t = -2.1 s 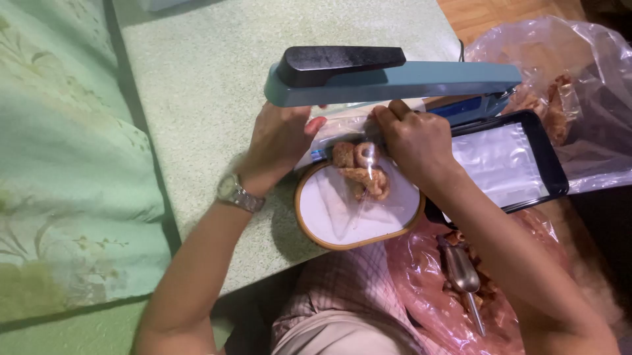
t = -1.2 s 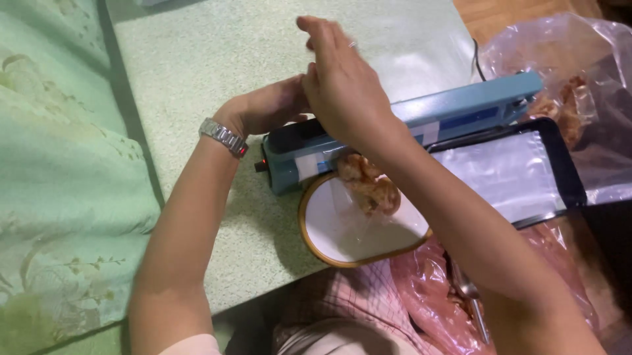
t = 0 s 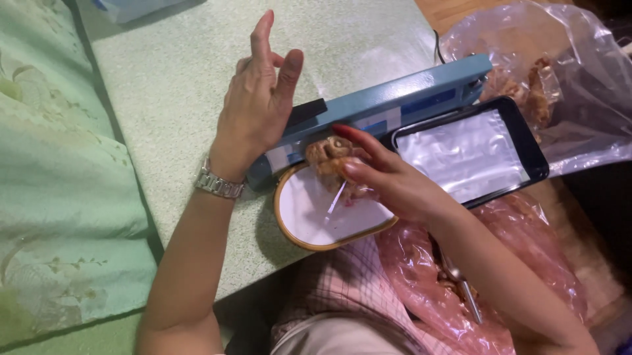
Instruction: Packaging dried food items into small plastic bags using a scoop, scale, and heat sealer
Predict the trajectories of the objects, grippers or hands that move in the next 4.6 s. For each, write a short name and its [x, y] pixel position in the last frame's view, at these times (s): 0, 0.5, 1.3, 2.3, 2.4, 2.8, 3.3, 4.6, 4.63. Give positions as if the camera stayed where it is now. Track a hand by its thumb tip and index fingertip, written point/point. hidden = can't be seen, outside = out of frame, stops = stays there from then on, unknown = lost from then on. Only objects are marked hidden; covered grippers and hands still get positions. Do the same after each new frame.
blue heat sealer arm with black grip: [370, 104] [369, 104] [464, 77] stops
small clear plastic snack bag: [338, 170] [333, 171] outside hidden hidden hidden hidden hidden hidden
small clear plastic snack bag: hidden hidden hidden [469, 175] [474, 181] [552, 231] [458, 276] [405, 241] [404, 240]
metal scoop: [456, 276] [456, 276] [456, 276] [456, 276] [456, 276] [456, 276] [454, 250] [444, 244] [441, 244]
left hand: [293, 63]/[267, 12] [294, 64]/[281, 30] [474, 142]/[494, 116] [459, 171]/[460, 173] [464, 172]/[461, 172] [522, 248]/[533, 246] [462, 275]/[456, 266] [403, 242]/[404, 241] [404, 243]/[405, 240]
right hand: [345, 167]/[333, 129] [338, 180]/[323, 154] [614, 123]/outside [482, 177]/[479, 177] [494, 182]/[491, 181] [578, 239]/[578, 239] [460, 280]/[465, 271] [461, 265]/[454, 253] [457, 266]/[451, 253]

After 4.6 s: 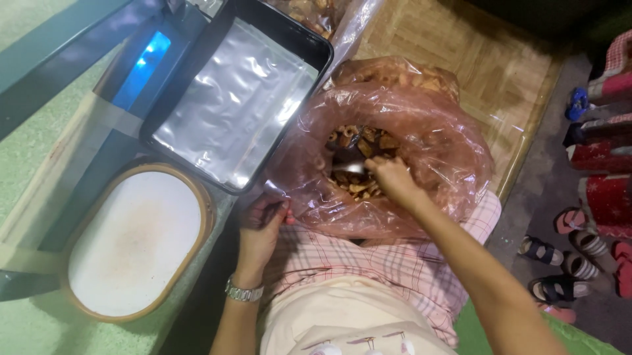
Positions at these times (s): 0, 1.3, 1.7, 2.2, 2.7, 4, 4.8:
small clear plastic snack bag: [286, 201] [288, 204] [291, 208] [299, 206] [307, 195] [363, 158] [367, 155]
metal scoop: [351, 164] [343, 155] [344, 157] [359, 168] [369, 179] [410, 188] [413, 185]
left hand: [287, 205]/[288, 201] [282, 208]/[278, 203] [281, 209]/[279, 204] [291, 210]/[288, 204] [303, 188]/[299, 184] [367, 168]/[372, 161] [385, 171]/[388, 166]
right hand: [376, 173]/[364, 165] [349, 178]/[349, 168] [353, 179]/[352, 169] [381, 186]/[378, 174] [400, 195]/[394, 186] [438, 212]/[434, 205] [440, 208]/[440, 196]

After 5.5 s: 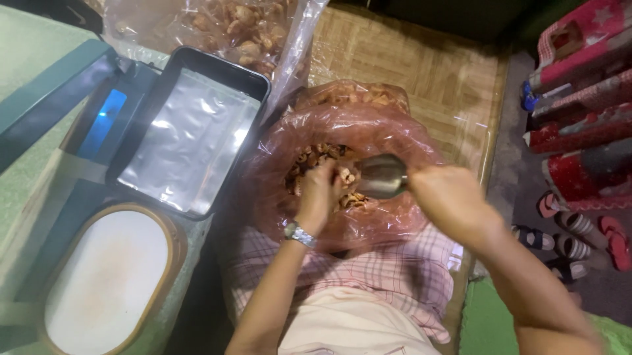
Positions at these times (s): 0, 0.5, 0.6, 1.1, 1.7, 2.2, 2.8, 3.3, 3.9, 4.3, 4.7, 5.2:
small clear plastic snack bag: [342, 179] [329, 179] [328, 176] [320, 193] [311, 173] [233, 199] [69, 275] [29, 312] [7, 343] outside outside [73, 350]
metal scoop: [381, 177] [351, 189] stops
left hand: [340, 179]/[341, 174] [320, 166]/[316, 162] [322, 166]/[318, 161] [303, 185]/[321, 184] [331, 221]/[307, 152] [212, 304]/[165, 199] [18, 351]/[27, 275] outside outside [8, 337]/outside outside outside
right hand: [420, 187]/[421, 192] [374, 199]/[377, 184] [363, 196]/[367, 155] [328, 175]/[331, 172] [332, 240]/[341, 128] [241, 250]/[233, 185] [134, 223]/[98, 216] [71, 286]/[35, 261] [20, 340]/outside [10, 337]/outside [6, 332]/outside [57, 261]/[67, 257]

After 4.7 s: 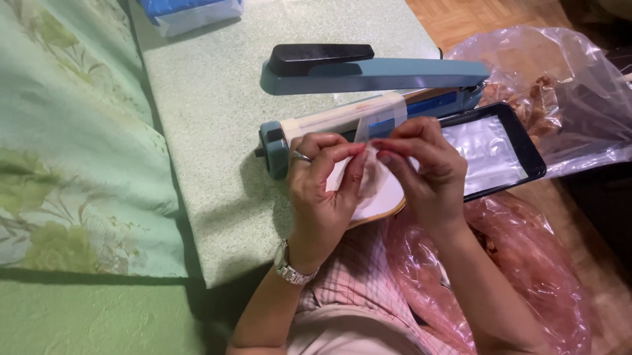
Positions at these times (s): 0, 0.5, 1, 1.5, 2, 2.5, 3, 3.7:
blue heat sealer arm with black grip: [372, 72] [372, 72] [372, 72] [372, 72] [365, 60] [365, 92] [371, 82] [380, 90]
small clear plastic snack bag: [367, 177] [359, 196] [353, 158] [352, 151] [353, 145] [347, 155] stops
left hand: [368, 154]/[364, 149] [324, 137]/[306, 144] [323, 118]/[308, 118] [316, 112]/[330, 111] [299, 92]/[314, 96] [257, 10]/[271, 1] [292, 35]/[280, 7] [306, 41]/[301, 27]
right hand: [377, 157]/[379, 146] [388, 142]/[395, 146] [371, 113]/[366, 107] [378, 107]/[372, 103] outside [284, 59]/[286, 17] [359, 104]/[353, 86] [356, 149]/[343, 137]

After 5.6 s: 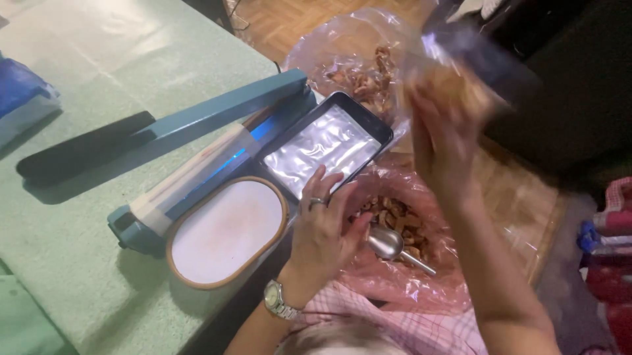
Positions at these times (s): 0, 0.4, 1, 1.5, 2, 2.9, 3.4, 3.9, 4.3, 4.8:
small clear plastic snack bag: hidden hidden [317, 142] [317, 142] [319, 150] [324, 164] [357, 197] [402, 265] [381, 272] [356, 270]
metal scoop: [389, 245] [389, 245] [389, 245] [389, 245] [389, 245] [389, 245] [389, 245] [389, 245] [389, 245] [373, 240]
left hand: [368, 213]/[352, 179] [317, 193]/[310, 183] [312, 183]/[311, 182] [314, 189]/[311, 185] [315, 192]/[312, 188] [313, 175]/[315, 172] [355, 228]/[353, 223] [397, 273]/[392, 264] [373, 267]/[365, 262] [349, 260]/[351, 252]
right hand: [418, 112]/[412, 104] [349, 167]/[343, 165] [323, 180]/[316, 178] [329, 174]/[329, 174] [326, 180]/[325, 176] [341, 156]/[334, 157] [381, 188]/[371, 185] [426, 263]/[417, 247] [426, 242]/[419, 239] [386, 262]/[391, 255]

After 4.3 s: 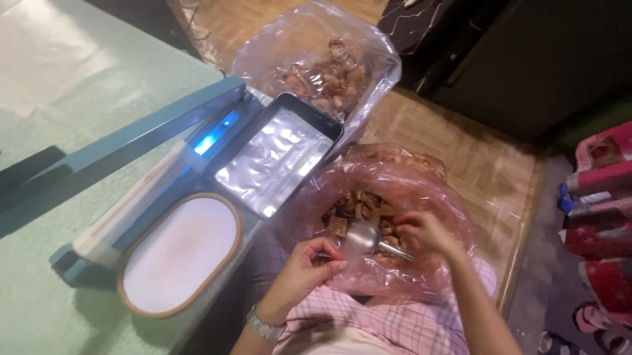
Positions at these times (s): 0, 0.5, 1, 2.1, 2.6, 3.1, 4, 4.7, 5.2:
small clear plastic snack bag: [351, 271] [334, 272] [323, 266] [312, 264] [314, 263] [312, 267] [320, 265] stops
metal scoop: [366, 239] [357, 236] [350, 229] [351, 223] [386, 198] [370, 206] [352, 218] [359, 227] [357, 235]
left hand: [343, 268]/[335, 264] [326, 263]/[328, 255] [317, 260]/[316, 257] [312, 262]/[311, 257] [314, 263]/[314, 259] [311, 265]/[311, 261] [318, 265]/[317, 261] stops
right hand: [403, 231]/[396, 229] [372, 257]/[377, 249] [363, 249]/[365, 254] [378, 228]/[373, 218] [402, 207]/[405, 211] [395, 226]/[386, 222] [371, 229]/[366, 231] [392, 242]/[379, 239] [376, 251]/[370, 252]

